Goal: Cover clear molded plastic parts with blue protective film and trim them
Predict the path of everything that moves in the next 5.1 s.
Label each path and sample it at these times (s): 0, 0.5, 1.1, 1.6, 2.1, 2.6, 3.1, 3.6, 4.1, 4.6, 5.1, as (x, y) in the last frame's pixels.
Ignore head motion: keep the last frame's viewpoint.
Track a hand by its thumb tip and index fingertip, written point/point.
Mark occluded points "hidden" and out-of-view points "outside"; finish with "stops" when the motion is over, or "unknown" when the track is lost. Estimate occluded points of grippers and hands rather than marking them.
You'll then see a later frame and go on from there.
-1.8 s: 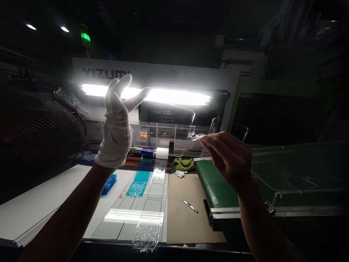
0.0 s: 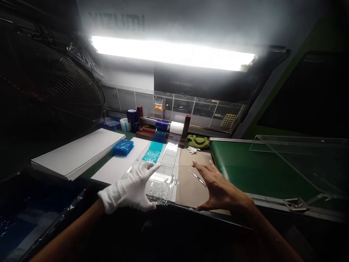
clear square plastic plate: (155, 188) (160, 193) (153, 192) (144, 191) (137, 191) (160, 217) (168, 251) (174, 252) (169, 220) (148, 209) (158, 201)
clear square plastic plate: (195, 188) (188, 195) (185, 190) (185, 159) (187, 162) stops
slim metal craft knife: (197, 178) (197, 178) (197, 178) (197, 178) (194, 178) (178, 220) (180, 251) (181, 257) (207, 242) (205, 191) (204, 190)
left hand: (158, 206)/(165, 165) (165, 212)/(162, 168) (153, 200)/(152, 167) unknown
right hand: (195, 210)/(190, 161) (191, 221)/(189, 170) (186, 207)/(186, 166) (184, 165)/(191, 152) (191, 173)/(191, 174) (170, 218)/(172, 219) outside/(174, 243) outside/(178, 259) (188, 230)/(199, 226) (188, 188)/(193, 176) (155, 208)/(161, 175)

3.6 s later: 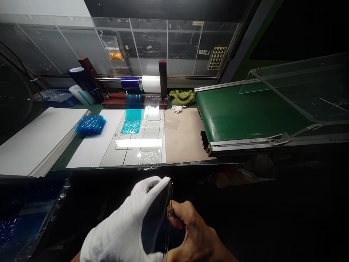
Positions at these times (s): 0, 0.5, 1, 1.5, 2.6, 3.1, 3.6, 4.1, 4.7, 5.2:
clear square plastic plate: (160, 221) (153, 192) (132, 184) (143, 172) (149, 143) stops
clear square plastic plate: (172, 123) (172, 123) (172, 123) (172, 123) (172, 123) (169, 120) (171, 123) (169, 170) (173, 186) (180, 186)
clear plastic sprue: hidden hidden hidden hidden hidden (162, 119) (163, 118) (174, 159) (184, 175) (185, 178)
slim metal craft knife: (172, 213) (195, 191) (192, 146) stops
left hand: (164, 258)/(167, 179) (156, 206)/(148, 158) (113, 169)/(144, 167) (125, 156)/(152, 154) (134, 170)/(146, 168) (128, 165)/(144, 164) (134, 166)/(142, 157) (165, 179)/(148, 147) (173, 197)/(172, 171) (182, 195)/(180, 168)
right hand: outside/(166, 224) (172, 199)/(185, 188) (175, 150)/(178, 137) (139, 182)/(136, 149) (148, 145)/(145, 131) (160, 119)/(164, 115) (165, 116)/(165, 120) (184, 149)/(178, 152) (179, 176)/(177, 179) (189, 168)/(184, 177)

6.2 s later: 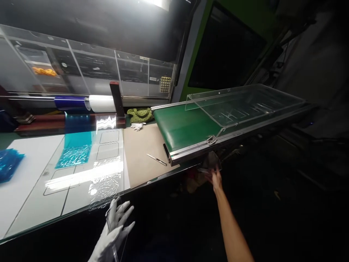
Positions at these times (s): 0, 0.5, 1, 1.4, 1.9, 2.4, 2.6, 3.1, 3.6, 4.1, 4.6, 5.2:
clear square plastic plate: (116, 231) (97, 224) (64, 233) (92, 238) (108, 259) (118, 258) (123, 252) (127, 244) (109, 227) (110, 206) (105, 183) (103, 151)
slim metal craft knife: (157, 159) (157, 159) (154, 158) (134, 202) (134, 233) (138, 236) (142, 236) (143, 233) (155, 169) (158, 162) stops
left hand: (117, 218)/(114, 199) (89, 223)/(102, 205) (63, 236)/(75, 212) outside/(93, 203) outside/(114, 210) outside/(127, 208) outside/(132, 205) outside/(130, 202) (116, 242)/(94, 202) (107, 205)/(68, 196) (102, 182)/(74, 172) (79, 200)/(49, 200)
right hand: (210, 169)/(211, 168) (158, 179)/(159, 183) (152, 157)/(152, 156) (130, 200)/(125, 208) outside/(129, 249) outside/(133, 254) outside/(138, 255) outside/(150, 242) (153, 174)/(150, 170) (115, 211)/(120, 178) (108, 189)/(106, 164) (111, 154)/(105, 137)

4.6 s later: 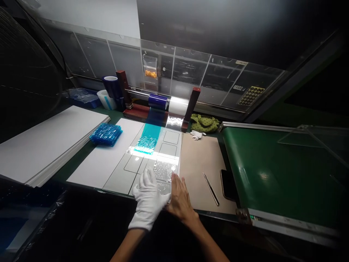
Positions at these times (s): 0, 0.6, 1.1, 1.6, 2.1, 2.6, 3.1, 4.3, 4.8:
clear square plastic plate: (165, 191) (167, 152) stops
square plate with blue film: (146, 146) (146, 146) (146, 146) (146, 146) (145, 147) (134, 158) (119, 197) (124, 182) (124, 182)
slim metal craft knife: (211, 188) (211, 188) (211, 188) (211, 188) (211, 188) (211, 188) (211, 188) (181, 182) (164, 180)
blue protective film strip: (151, 132) (151, 132) (151, 132) (152, 133) (151, 136) (145, 142) (139, 160) (142, 153) (142, 153)
left hand: (165, 190)/(150, 168) (142, 189)/(128, 177) (140, 184)/(128, 172) (140, 134)/(137, 134) (141, 134)/(140, 134) (128, 152)/(128, 154) (109, 194)/(97, 205) (143, 187)/(142, 185) (143, 191)/(149, 184)
right hand: (166, 199)/(172, 173) (172, 157)/(173, 140) (173, 158)/(171, 140) (169, 155)/(168, 147) (163, 153)/(164, 150) (137, 160)/(143, 167) (120, 203)/(128, 211) (178, 179)/(175, 178) (156, 176)/(156, 180)

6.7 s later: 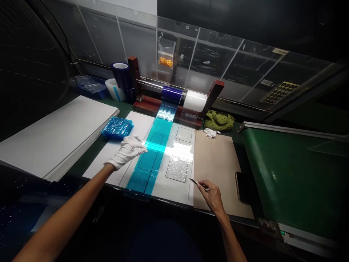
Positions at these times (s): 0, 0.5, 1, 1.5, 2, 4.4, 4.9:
clear square plastic plate: (177, 170) (177, 170) (177, 170) (177, 170) (177, 170) (156, 142) (158, 142)
clear square plastic plate: (149, 151) (150, 153) (150, 160) stops
slim metal craft knife: (202, 186) (191, 180) (190, 162) (182, 152) (207, 160) (181, 165) (156, 143)
left hand: (148, 151)/(147, 152) (149, 147)/(145, 148) (160, 155)/(160, 152) (169, 166)/(168, 160) (168, 163)/(167, 159) (148, 128)/(146, 124) (144, 153)/(145, 148)
right hand: (199, 185)/(197, 186) (191, 180)/(189, 182) (187, 162)/(186, 164) (176, 154)/(177, 157) (201, 161)/(199, 165) (181, 170)/(180, 171) (154, 146)/(152, 149)

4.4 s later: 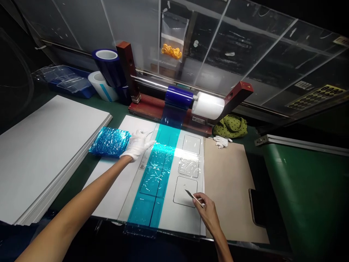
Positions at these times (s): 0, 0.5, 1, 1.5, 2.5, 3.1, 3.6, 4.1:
square plate with blue film: (145, 212) (145, 212) (145, 212) (145, 212) (145, 212) (145, 219) (107, 203) (107, 199)
slim metal craft knife: (196, 199) (166, 169) (167, 167) (195, 184) (169, 202) (188, 209) (183, 199) (176, 202)
left hand: (151, 143)/(147, 137) (147, 176)/(147, 167) (145, 175)/(146, 167) (130, 194)/(125, 192) (124, 215)/(111, 221) (129, 237)/(131, 239) (84, 216)/(90, 216) (107, 211)/(109, 207)
right hand: (194, 199)/(192, 198) (158, 165)/(156, 167) (160, 164)/(158, 168) (188, 181)/(186, 185) (161, 201)/(159, 203) (184, 206)/(180, 206) (183, 200)/(179, 196) (176, 199)/(176, 202)

